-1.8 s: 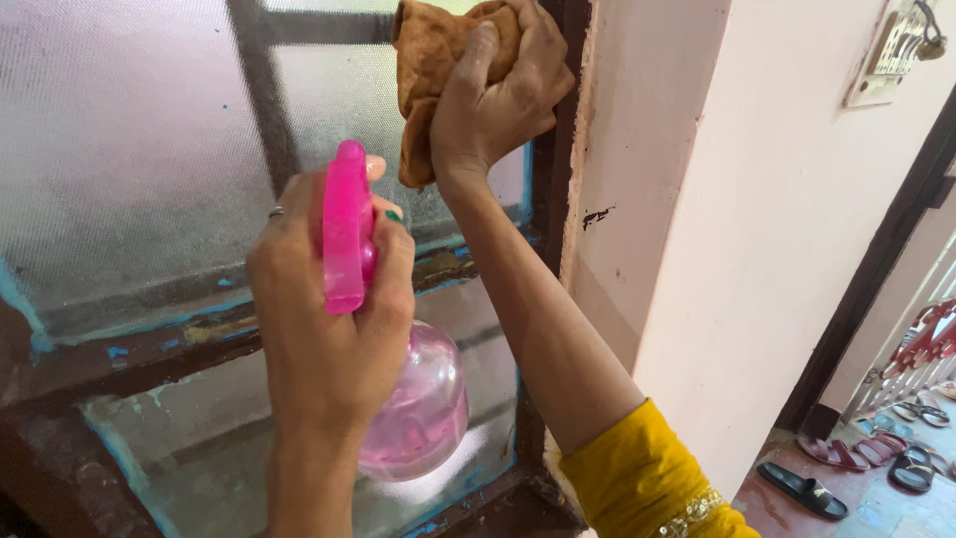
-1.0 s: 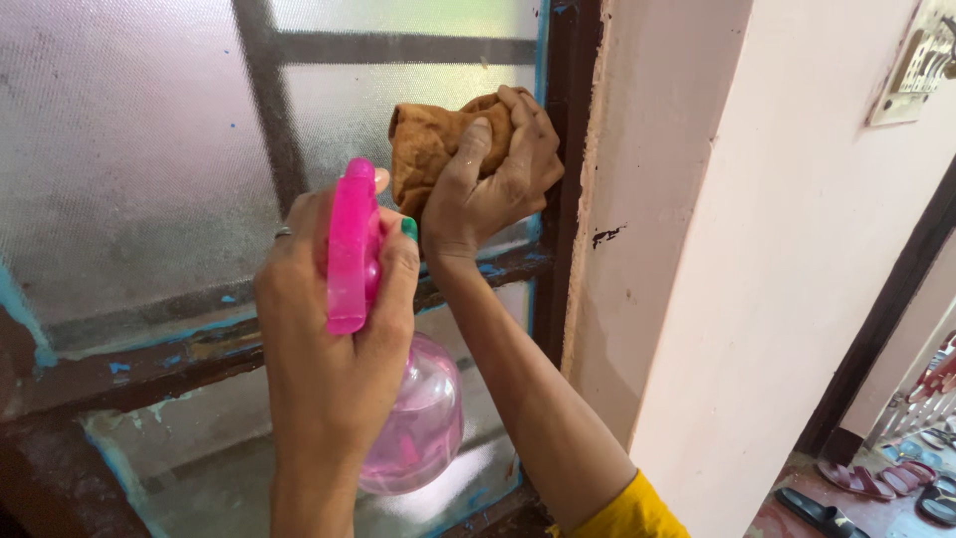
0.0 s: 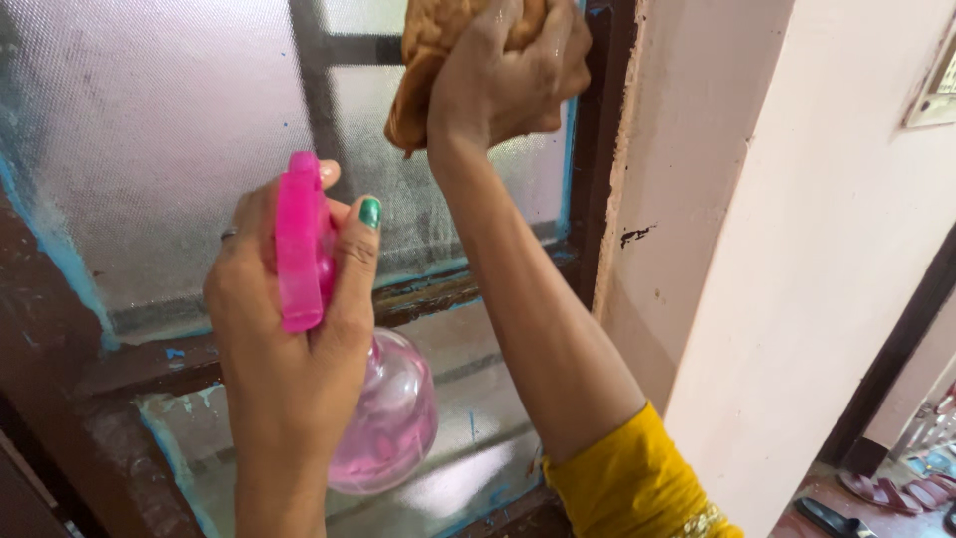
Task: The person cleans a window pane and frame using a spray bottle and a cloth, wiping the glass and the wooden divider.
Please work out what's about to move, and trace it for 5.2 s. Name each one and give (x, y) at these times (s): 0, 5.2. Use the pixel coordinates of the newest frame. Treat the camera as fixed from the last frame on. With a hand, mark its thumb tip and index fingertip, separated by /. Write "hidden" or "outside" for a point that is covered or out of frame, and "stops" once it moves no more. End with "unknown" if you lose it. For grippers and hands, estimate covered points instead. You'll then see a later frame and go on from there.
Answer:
pink spray bottle: (350, 338) outside

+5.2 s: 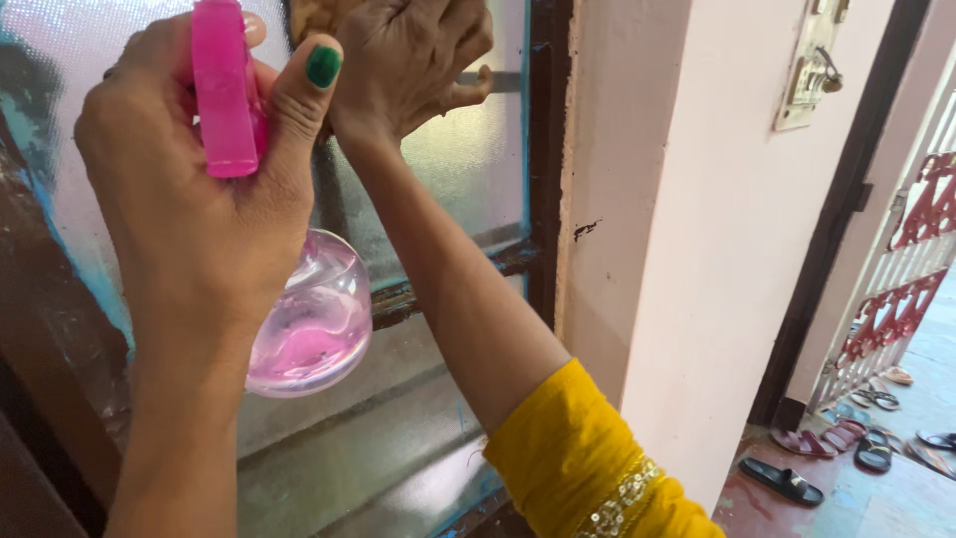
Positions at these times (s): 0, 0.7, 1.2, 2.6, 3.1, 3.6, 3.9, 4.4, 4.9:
pink spray bottle: (273, 224) (322, 237) (316, 195) (297, 172) (268, 174) (285, 197) (285, 224) (247, 263) (209, 206)
left hand: (336, 65)/(272, 85) (395, 88)/(315, 81) (409, 36)/(311, 32) (385, 47)/(284, 28) (355, 43)/(251, 17) (366, 71)/(274, 49) (360, 94)/(271, 74) (315, 144)/(198, 112) (276, 84)/(152, 76)

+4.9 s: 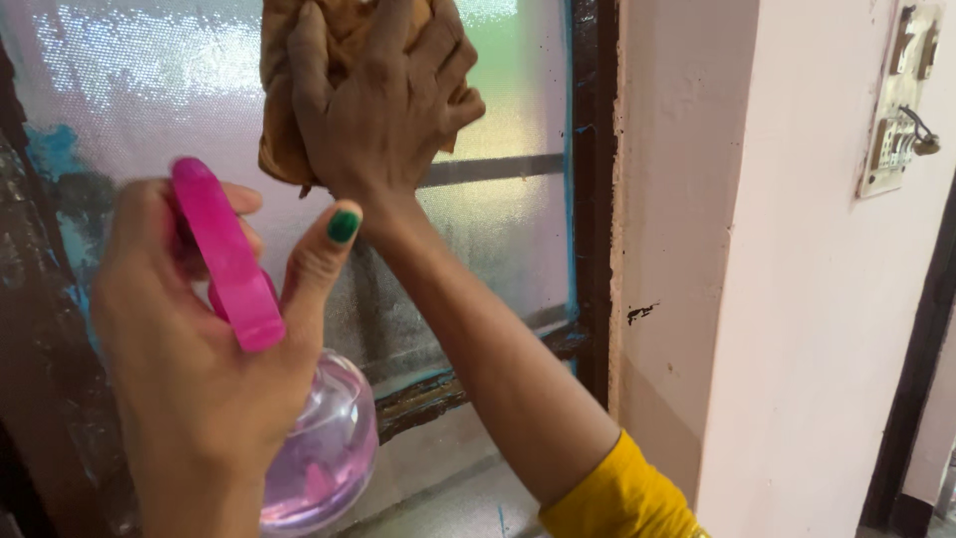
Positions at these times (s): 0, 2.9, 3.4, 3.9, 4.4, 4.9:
pink spray bottle: (284, 353) (299, 529) (313, 528) outside outside outside
orange-brown cloth: (347, 72) (319, 309) (336, 342) (355, 332) (349, 342) (338, 338)
left hand: (354, 230)/(240, 227) (354, 430)/(260, 409) (372, 454)/(263, 405) (404, 489)/(313, 425) (394, 472)/(299, 419) (391, 461)/(300, 420)
right hand: (308, 22)/outside (278, 298)/(338, 268) (314, 317)/(341, 309) (329, 314)/(360, 300) (299, 332)/(329, 288) (282, 357)/(317, 296)

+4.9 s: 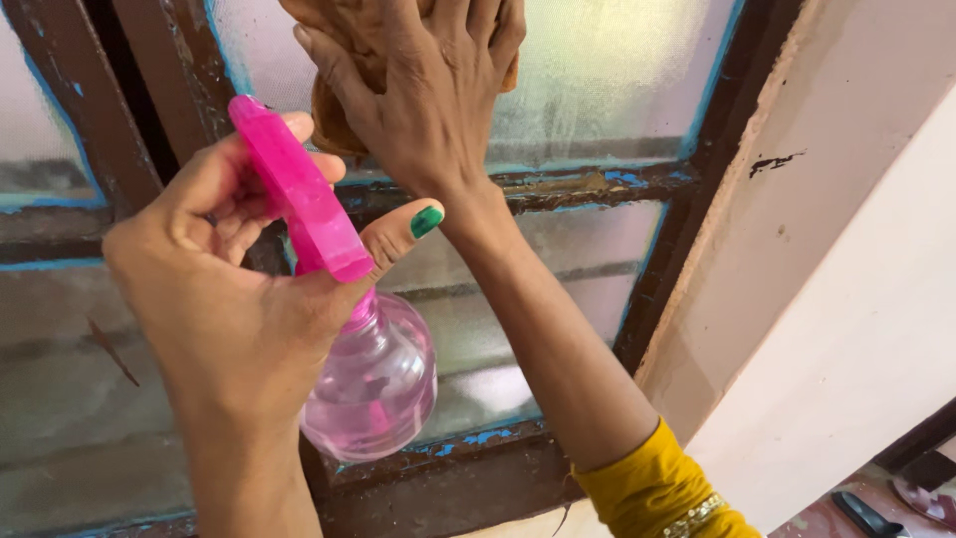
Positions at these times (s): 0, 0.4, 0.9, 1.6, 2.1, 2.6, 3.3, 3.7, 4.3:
pink spray bottle: (342, 293) (343, 290) (394, 262) (472, 255) (556, 251) (581, 240) (598, 243) (591, 254) (525, 261)
orange-brown cloth: (388, 52) (380, 74) (434, 42) (574, 47) (627, 79) (656, 86) (650, 123) (627, 123) (573, 58)
left hand: (421, 219)/(305, 124) (410, 224)/(302, 135) (468, 201)/(370, 110) (540, 201)/(463, 124) (612, 203)/(557, 143) (634, 200)/(580, 141) (651, 201)/(603, 143) (647, 203)/(591, 136) (594, 195)/(505, 107)
right hand: (310, 55)/outside (291, 92)/(346, 2) (377, 55)/outside (515, 40)/outside (570, 74)/(648, 39) (611, 74)/(694, 38) (606, 99)/(679, 79) (577, 99)/(652, 75) (518, 18)/outside

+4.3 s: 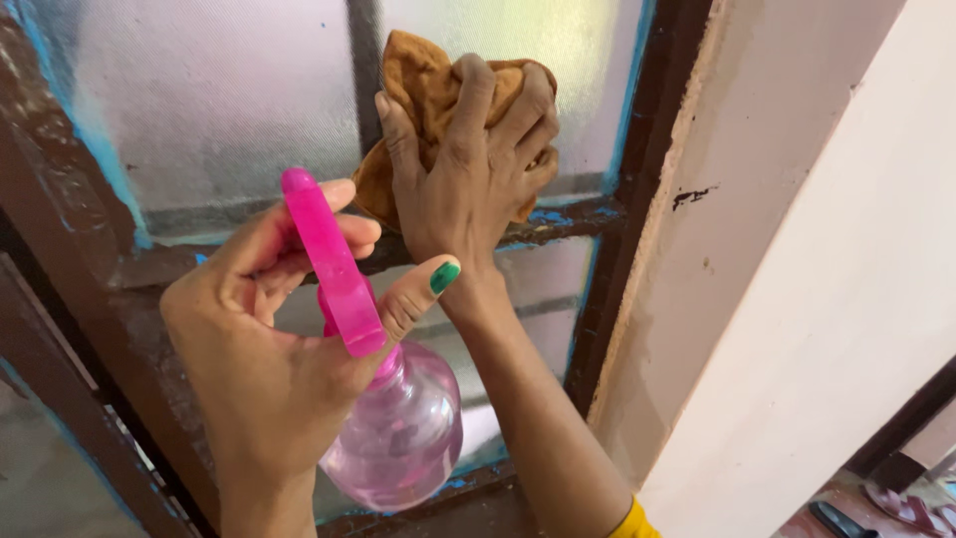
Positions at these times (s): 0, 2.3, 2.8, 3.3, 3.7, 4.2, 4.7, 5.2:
orange-brown cloth: (445, 127) outside outside outside hidden hidden hidden hidden

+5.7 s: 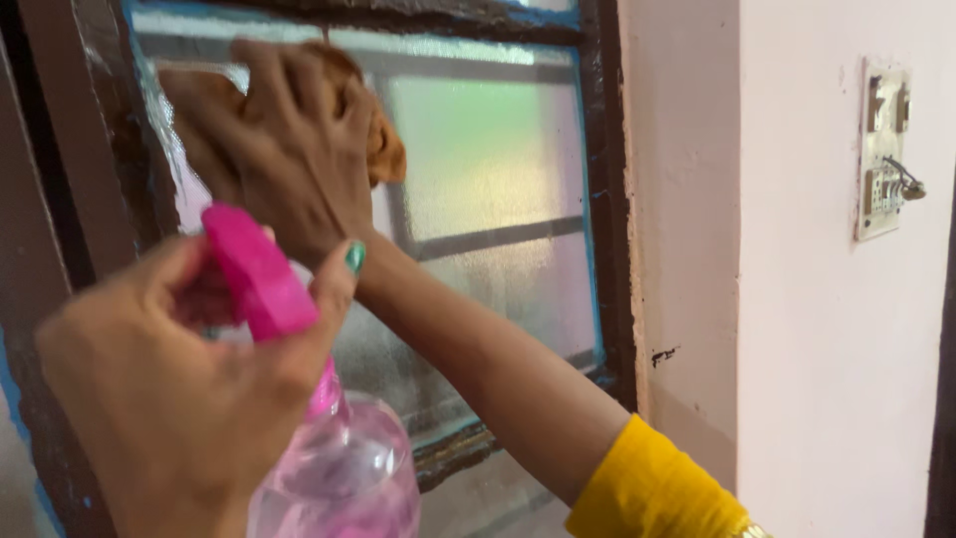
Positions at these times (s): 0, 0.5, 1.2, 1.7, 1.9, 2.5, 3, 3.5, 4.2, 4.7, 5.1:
pink spray bottle: (309, 381) (252, 422) (220, 433) (243, 436) (250, 429) (233, 427) (193, 442) (195, 443) (201, 462) (201, 473) (240, 452)
orange-brown cloth: (291, 131) (269, 97) (232, 87) (250, 115) (314, 80) (326, 95) (273, 81) (313, 100) (238, 104) (239, 126) (334, 144)
left hand: (332, 264)/(273, 269) (310, 315)/(199, 273) (186, 508)/(184, 342) (250, 487)/(219, 347) (315, 427)/(253, 368) (298, 431)/(239, 372) (244, 436)/(184, 360) (291, 409)/(209, 387) (226, 480)/(199, 396) (296, 439)/(227, 426) (288, 454)/(267, 417)
right hand: (195, 127)/(189, 79) (162, 77)/(148, 24) (101, 96)/(79, 34) (152, 146)/(112, 94) (194, 59)/(188, 20) (231, 31)/(241, 10) (152, 40)/outside (197, 77)/(196, 43) (119, 64)/(124, 22) (128, 149)/(106, 81) (255, 108)/(256, 72)

